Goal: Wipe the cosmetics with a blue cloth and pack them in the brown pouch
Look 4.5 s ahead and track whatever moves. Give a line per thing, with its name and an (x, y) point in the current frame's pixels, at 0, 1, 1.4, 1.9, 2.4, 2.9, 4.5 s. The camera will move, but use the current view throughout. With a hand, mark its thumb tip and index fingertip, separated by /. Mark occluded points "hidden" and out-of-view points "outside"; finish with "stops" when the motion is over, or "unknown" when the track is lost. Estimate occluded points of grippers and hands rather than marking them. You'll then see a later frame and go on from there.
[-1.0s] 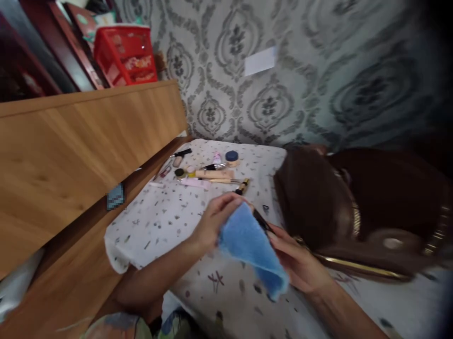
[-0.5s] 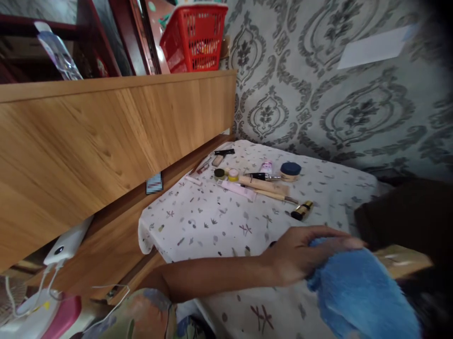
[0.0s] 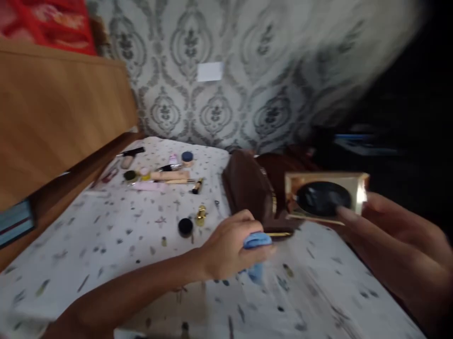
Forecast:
blue cloth: (256, 250) (267, 232) stops
left hand: (278, 247)/(258, 251) (268, 218)/(267, 218) (260, 217)/(263, 220) (266, 218)/(262, 219) (271, 220)/(260, 220) (269, 223)/(259, 225) (263, 222)/(257, 223)
right hand: (342, 208)/(336, 198) (274, 178)/(275, 172) (265, 184)/(269, 179) (269, 186)/(270, 178) (273, 186)/(268, 179) (254, 183)/(254, 172) (366, 293)/(348, 268)

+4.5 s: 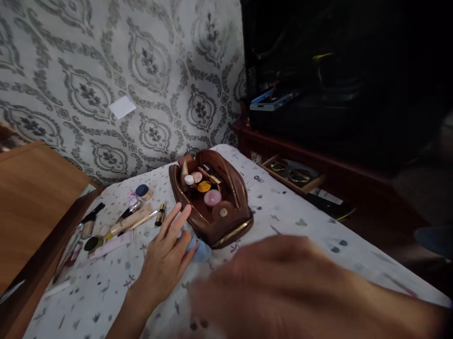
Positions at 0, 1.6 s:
right hand: (213, 317)/(179, 302) (214, 218)/(207, 222)

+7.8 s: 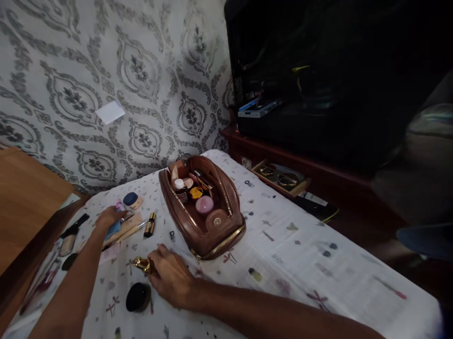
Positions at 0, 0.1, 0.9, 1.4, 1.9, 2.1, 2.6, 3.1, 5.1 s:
blue cloth: (113, 229) (114, 229) (157, 176) (156, 179) (151, 177) (130, 193) (124, 219) (118, 243) (61, 269)
beige foundation bottle with black cap: (68, 244) (68, 244) (68, 244) (68, 244) (68, 244) (68, 244) (68, 244) (68, 244) (59, 249)
left hand: (127, 209)/(123, 206) (126, 211)/(120, 210) (178, 166)/(172, 166) (174, 169)/(174, 168) (161, 155)/(158, 157) (130, 174)/(129, 175) (110, 241)/(114, 235) (107, 240)/(113, 233) (58, 254)/(54, 261)
right hand: (151, 278)/(148, 266) (151, 277)/(148, 267) (152, 277)/(149, 265) (151, 278)/(148, 267) (154, 273)/(148, 266) (153, 272)/(146, 266) (148, 274)/(144, 263) (141, 276)/(147, 261) (158, 277)/(149, 263)

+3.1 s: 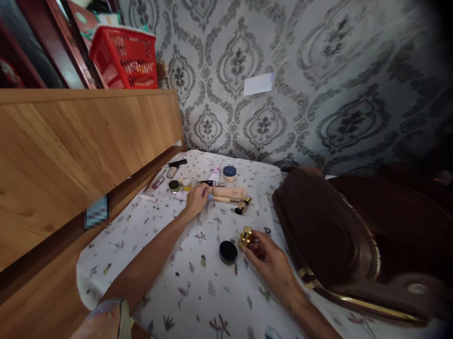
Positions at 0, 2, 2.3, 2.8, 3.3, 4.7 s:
blue cloth: (210, 198) (167, 185) (168, 186) (171, 189) (184, 190) (168, 256)
dark bottle with silver cap: (210, 183) (210, 183) (210, 183) (210, 183) (208, 183) (192, 253)
beige foundation bottle with black cap: (172, 171) (167, 171) (174, 176) (186, 184) (191, 188) (191, 188)
left hand: (205, 190)/(209, 188) (170, 175)/(166, 177) unknown
right hand: (242, 244)/(243, 235) (250, 257)/(245, 238) (248, 251)/(243, 233) (247, 249)/(243, 236) (246, 253)/(242, 236) (200, 266)/(195, 250)

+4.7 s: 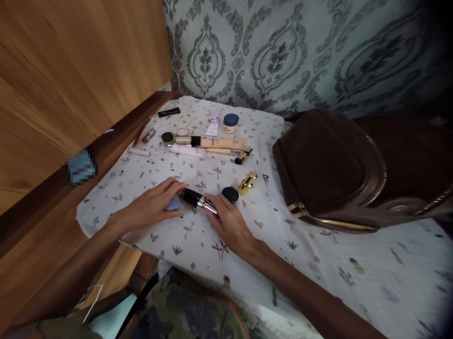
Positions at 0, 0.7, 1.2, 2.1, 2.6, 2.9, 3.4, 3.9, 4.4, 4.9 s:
blue cloth: (173, 203) (184, 191) (203, 205) (206, 194) (190, 190) (196, 192) (198, 196) (197, 191) (226, 186) hidden
dark bottle with silver cap: (196, 199) (200, 202) (186, 196) (192, 190) (207, 199) (212, 199) (212, 200) (217, 201) (265, 206) hidden
left hand: (181, 210)/(189, 191) (189, 204)/(197, 193) (198, 223)/(211, 213) (202, 213)/(218, 203) (191, 198)/(199, 182) (200, 201)/(210, 182) (203, 208)/(207, 188) (206, 192)/(203, 196) (238, 183)/(223, 202) unknown
right hand: (205, 208)/(199, 196) (209, 212)/(206, 209) (212, 214)/(206, 200) (214, 208)/(217, 211) (212, 208)/(215, 200) (215, 204)/(219, 209) (216, 202)/(216, 200) (227, 197)/(230, 204) (284, 232)/(279, 189) unknown

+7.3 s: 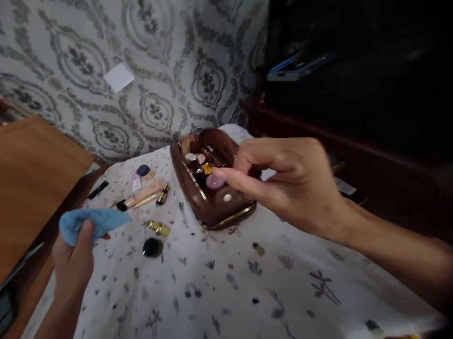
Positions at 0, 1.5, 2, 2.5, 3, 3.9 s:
blue cloth: (91, 223) (150, 230) (121, 225) (115, 226) (108, 225) (115, 230)
long pale pink tube: (106, 225) (106, 225) (106, 225) (113, 222) (107, 218) (121, 216)
left hand: (92, 220)/(99, 222) (151, 233)/(152, 231) (117, 224)/(114, 221) (110, 223)/(109, 223) (103, 222)/(105, 223) (118, 225)/(119, 223)
right hand: (213, 169)/(239, 191) (156, 234)/(159, 227) (155, 236)/(162, 230) (155, 236)/(161, 231) (157, 235)/(163, 231) (166, 236)/(156, 224)

